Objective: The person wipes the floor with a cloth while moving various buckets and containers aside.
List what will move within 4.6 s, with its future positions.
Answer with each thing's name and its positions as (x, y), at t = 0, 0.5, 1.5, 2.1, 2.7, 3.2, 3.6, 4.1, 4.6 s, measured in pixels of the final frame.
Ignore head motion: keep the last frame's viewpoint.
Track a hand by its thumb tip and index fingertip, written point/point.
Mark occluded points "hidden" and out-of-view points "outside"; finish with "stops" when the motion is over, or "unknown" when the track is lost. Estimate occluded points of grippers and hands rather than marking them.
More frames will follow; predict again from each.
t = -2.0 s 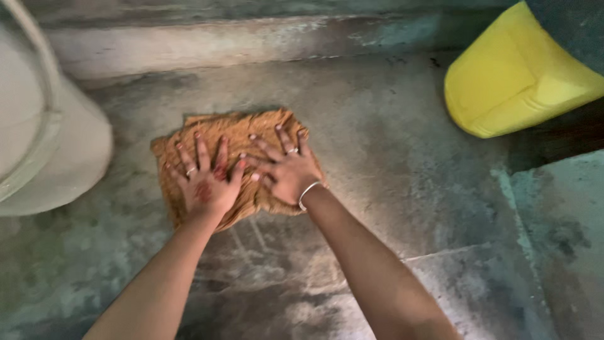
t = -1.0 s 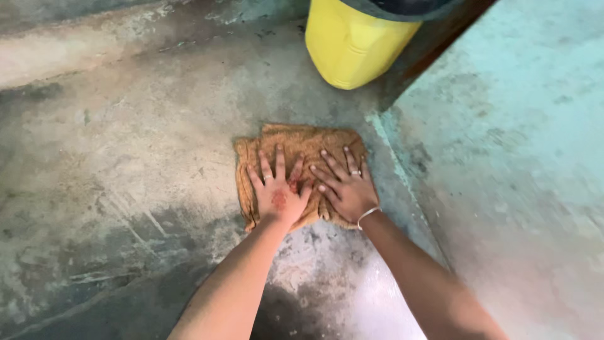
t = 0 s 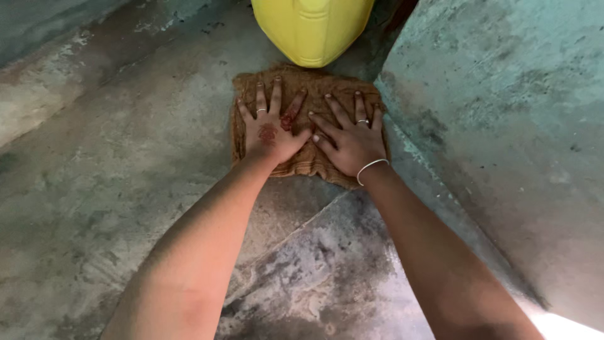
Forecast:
orange-brown cloth: (308, 125) (319, 170) (312, 128) (336, 185) (345, 199) (310, 117) (359, 175) (497, 292) (409, 203)
left hand: (312, 132)/(301, 92) (321, 182)/(308, 138) (316, 132)/(305, 105) (339, 192)/(326, 155) (345, 205)/(337, 170) (311, 124)/(298, 97) (367, 182)/(352, 151) (502, 304)/(490, 259) (408, 208)/(399, 175)
right hand: (314, 139)/(312, 115) (330, 192)/(324, 161) (325, 142)/(318, 119) (348, 205)/(344, 174) (357, 218)/(351, 187) (322, 129)/(315, 106) (377, 196)/(369, 168) (521, 331)/(510, 287) (419, 228)/(411, 195)

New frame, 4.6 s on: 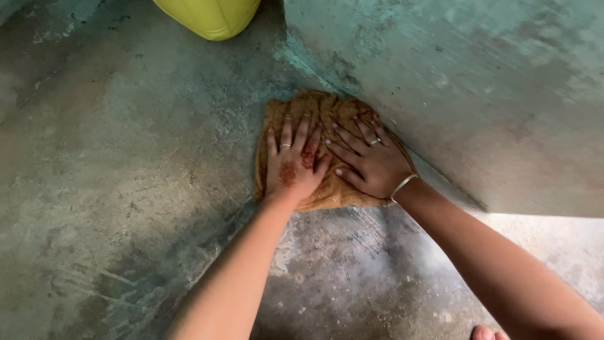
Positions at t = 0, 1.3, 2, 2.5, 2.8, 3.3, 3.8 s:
orange-brown cloth: (328, 151) (129, 316) (243, 213) (266, 179) (186, 169) (102, 284) (168, 250)
left hand: (328, 156)/(316, 126) (133, 322)/(101, 293) (257, 214)/(226, 182) (273, 189)/(261, 148) (191, 175)/(169, 140) (112, 288)/(64, 269) (180, 246)/(135, 227)
right hand: (340, 173)/(330, 144) outside/(116, 313) (260, 227)/(248, 197) (274, 199)/(269, 168) (191, 185)/(185, 155) (113, 301)/(87, 280) (182, 259)/(160, 237)

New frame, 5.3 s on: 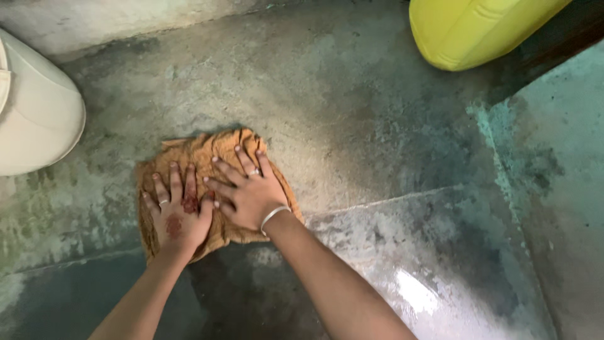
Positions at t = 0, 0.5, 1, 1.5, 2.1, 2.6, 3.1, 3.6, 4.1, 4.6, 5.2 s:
orange-brown cloth: (213, 192) (313, 90) (389, 127) (357, 161) (345, 168) (306, 249) outside outside outside outside outside
left hand: (208, 196)/(189, 167) (318, 93)/(298, 69) (393, 133)/(388, 99) (360, 166)/(343, 138) (349, 177)/(331, 153) (303, 260)/(297, 226) outside outside outside outside outside
right hand: (216, 206)/(207, 179) (322, 98)/(317, 73) (397, 146)/(402, 116) (369, 174)/(361, 147) (358, 180)/(347, 154) (313, 267)/(310, 234) outside outside outside outside outside

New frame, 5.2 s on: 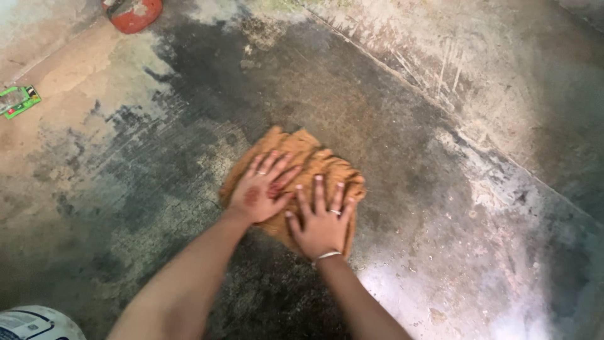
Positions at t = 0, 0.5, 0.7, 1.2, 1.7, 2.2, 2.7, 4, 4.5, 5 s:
orange-brown cloth: (296, 192) (236, 150) (248, 126) (346, 114) (404, 186) (407, 145) (408, 78) (460, 122) (555, 291) (447, 214)
left hand: (293, 195)/(300, 164) (233, 157)/(223, 128) (247, 133)/(231, 108) (349, 123)/(338, 93) (404, 192)/(410, 163) (407, 151)/(411, 123) (407, 84)/(402, 61) (459, 130)/(463, 102) (550, 301)/(570, 276) (437, 218)/(463, 200)
right hand: (289, 212)/(300, 184) (240, 166)/(236, 143) (254, 138)/(250, 116) (354, 130)/(354, 106) (405, 204)/(415, 183) (413, 158)/(417, 138) (413, 88)/(411, 71) (466, 136)/(474, 119) (548, 311)/(571, 297) (427, 223)/(456, 212)

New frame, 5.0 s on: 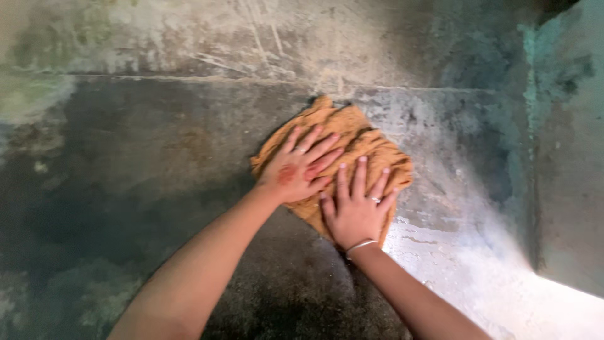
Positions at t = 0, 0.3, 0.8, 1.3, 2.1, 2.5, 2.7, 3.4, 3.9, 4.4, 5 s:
orange-brown cloth: (336, 170) (211, 176) (186, 120) (367, 117) (339, 175) (303, 131) (295, 81) (285, 59) (225, 131) (77, 100) (64, 99)
left hand: (330, 180)/(343, 146) (209, 190)/(211, 152) (188, 129)/(160, 103) (370, 129)/(359, 95) (334, 192)/(343, 155) (302, 144)/(294, 106) (297, 94)/(284, 49) (284, 74)/(273, 31) (219, 142)/(216, 98) (78, 114)/(52, 64) (61, 106)/(32, 64)
right hand: (323, 194)/(343, 161) (204, 206)/(215, 168) (192, 129)/(182, 105) (377, 133)/(377, 104) (332, 205)/(344, 173) (306, 156)/(305, 121) (299, 102)/(298, 65) (289, 77)/(292, 43) (221, 152)/(230, 113) (76, 124)/(75, 80) (79, 120)/(71, 83)

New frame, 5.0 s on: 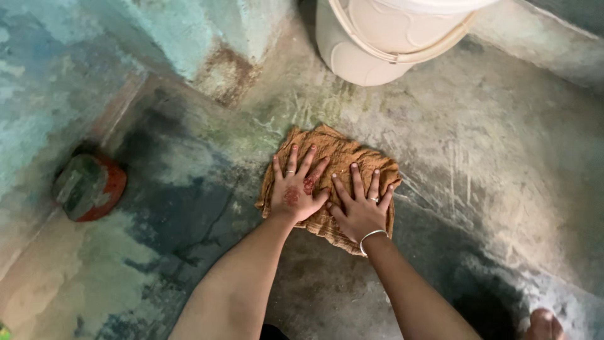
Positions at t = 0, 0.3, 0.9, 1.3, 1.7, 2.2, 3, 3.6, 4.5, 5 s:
orange-brown cloth: (329, 187) (320, 170) (298, 148) (309, 172) (264, 221) (182, 322) outside outside outside outside
left hand: (328, 193)/(326, 158) (319, 175)/(303, 146) (302, 152)/(278, 135) (312, 179)/(291, 158) (264, 227)/(241, 206) (185, 331)/(152, 318) outside outside outside outside
right hand: (330, 206)/(336, 176) (328, 185)/(321, 158) (309, 151)/(292, 135) (318, 179)/(305, 158) (272, 226)/(258, 204) (195, 332)/(173, 309) outside outside outside outside

